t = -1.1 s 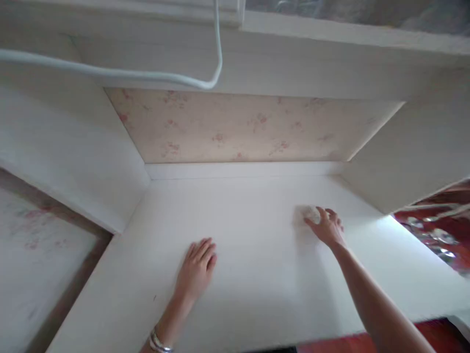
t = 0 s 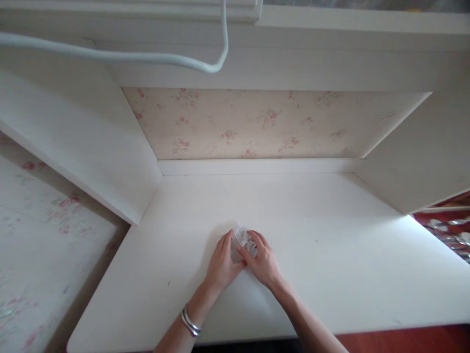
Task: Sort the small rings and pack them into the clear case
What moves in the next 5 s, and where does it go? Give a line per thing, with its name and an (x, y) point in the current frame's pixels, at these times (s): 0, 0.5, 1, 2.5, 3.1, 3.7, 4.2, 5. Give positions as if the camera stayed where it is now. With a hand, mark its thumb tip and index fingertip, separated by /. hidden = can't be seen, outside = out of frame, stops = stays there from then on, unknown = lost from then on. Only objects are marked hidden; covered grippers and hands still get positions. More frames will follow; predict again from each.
clear plastic case: (244, 244) (239, 248) (240, 244) (197, 200) (232, 231) (236, 247) (238, 246) (286, 216)
bunch of small colored rings: hidden hidden (236, 251) (203, 204) stops
left hand: (242, 257)/(233, 230) (244, 259)/(234, 235) (245, 261)/(232, 233) (204, 211)/(189, 192) (239, 243)/(223, 223) (233, 242)/(229, 229) (230, 237)/(231, 228) (233, 245)/(232, 239)
right hand: (243, 248)/(245, 232) (242, 254)/(238, 240) (266, 242)/(262, 232) (252, 247)/(256, 231) (235, 244)/(238, 224) (249, 235)/(247, 225) (249, 234)/(241, 230) (293, 218)/(288, 216)

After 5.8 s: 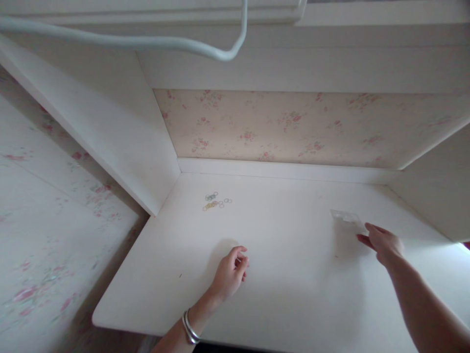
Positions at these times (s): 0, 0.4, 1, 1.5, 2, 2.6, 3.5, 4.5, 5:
bunch of small colored rings: (214, 202) (214, 202) (214, 202) (214, 202) (217, 199) (225, 197) (267, 226) (262, 225) (259, 221)
left hand: (247, 258)/(248, 252) (254, 252)/(255, 256) (252, 255)/(255, 259) (251, 256)/(254, 260) (225, 210)/(221, 204) (235, 205)/(231, 197) (242, 234)/(248, 230) (245, 236)/(249, 234) (271, 249)/(273, 246)

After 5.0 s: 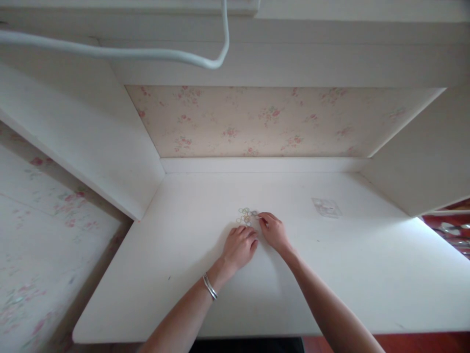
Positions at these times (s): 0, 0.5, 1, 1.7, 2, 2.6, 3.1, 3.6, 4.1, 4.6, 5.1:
small yellow ring: hidden hidden hidden (238, 214) (238, 214) (238, 214) (239, 215) (237, 228) (236, 243) stops
small yellow ring: hidden hidden hidden hidden hidden hidden hidden hidden hidden (243, 219) (237, 241)
left hand: (258, 242)/(260, 238) (255, 233)/(257, 224) (244, 228)/(245, 223) (226, 238)/(230, 239) (228, 240)/(232, 240) (230, 229)/(233, 228) (238, 219)/(239, 221) (236, 235)/(238, 238) (232, 241)/(235, 243) (228, 237)/(232, 238) (229, 236)/(232, 238)
right hand: (263, 220)/(257, 217) (260, 235)/(254, 229) (259, 233)/(255, 228) (260, 234)/(256, 232) (260, 235)/(256, 233) (261, 235)/(256, 235) (262, 235)/(257, 234) (260, 235)/(256, 235) (253, 230)/(249, 227) (244, 221)/(243, 224) (240, 240)/(238, 244)

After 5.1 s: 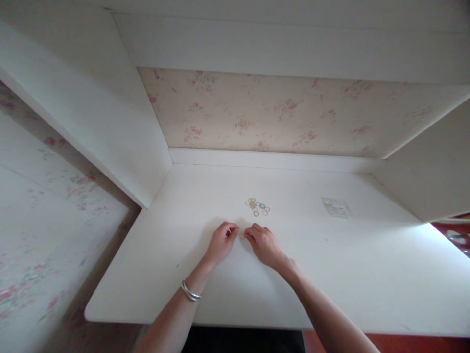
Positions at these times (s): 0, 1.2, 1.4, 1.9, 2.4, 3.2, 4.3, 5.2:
small yellow ring: hidden hidden hidden hidden hidden (254, 205) (246, 229) (245, 230)
left hand: (238, 229)/(240, 230) (234, 225)/(236, 226) (233, 225)/(234, 225) (237, 228)/(239, 229) (250, 212)/(252, 213) (254, 206)/(255, 206) (244, 233)/(247, 234) (245, 235)/(248, 236)
right hand: (248, 234)/(246, 237) (246, 233)/(243, 235) (245, 232)/(242, 233) (262, 235)/(258, 237) (273, 242)/(268, 244) (276, 239)/(269, 241) (272, 241)/(267, 242) (256, 208)/(253, 207)

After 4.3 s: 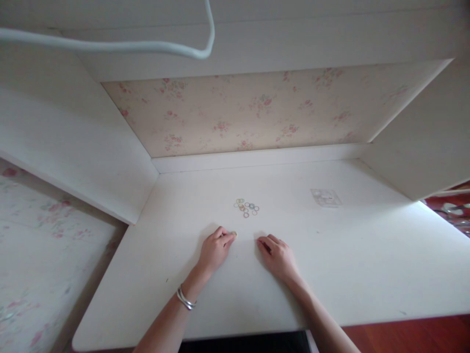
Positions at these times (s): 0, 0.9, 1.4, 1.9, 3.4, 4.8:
left hand: (233, 238)/(236, 238) (234, 239)/(237, 240) (229, 234)/(234, 235) (226, 231)/(230, 232) (231, 209)/(233, 211) (237, 204)/(238, 207)
right hand: (261, 242)/(257, 244) (243, 210)/(241, 209) (244, 208)/(242, 211) (249, 210)/(247, 211) (269, 242)/(264, 240) (269, 239)/(263, 241)

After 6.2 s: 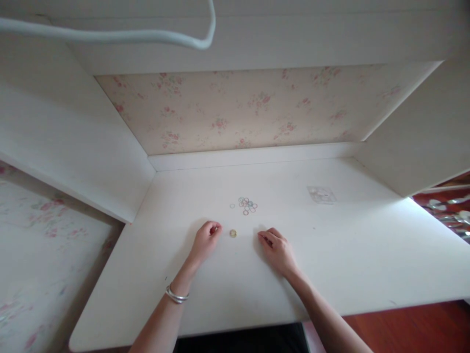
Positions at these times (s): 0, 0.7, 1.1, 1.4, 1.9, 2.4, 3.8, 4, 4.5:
small light pink ring: hidden (246, 211) (249, 223) (241, 233) stops
small dark pink ring: (246, 212) (246, 212) (246, 212) (246, 212) (246, 212) (245, 212) (241, 231) stops
left hand: (221, 227)/(221, 228) (220, 228)/(221, 229) (221, 228)/(222, 230) (221, 229)/(222, 230) (225, 227)/(226, 228) (246, 215)/(248, 215) (218, 224)/(218, 224) (214, 226)/(215, 226) (216, 228)/(217, 229)
right hand: (262, 236)/(257, 237) (247, 214)/(244, 216) (250, 224)/(246, 224) (245, 235)/(241, 235) (254, 233)/(249, 232) (259, 231)/(254, 232) (257, 225)/(253, 223) (256, 217)/(252, 213) (250, 229)/(247, 231)

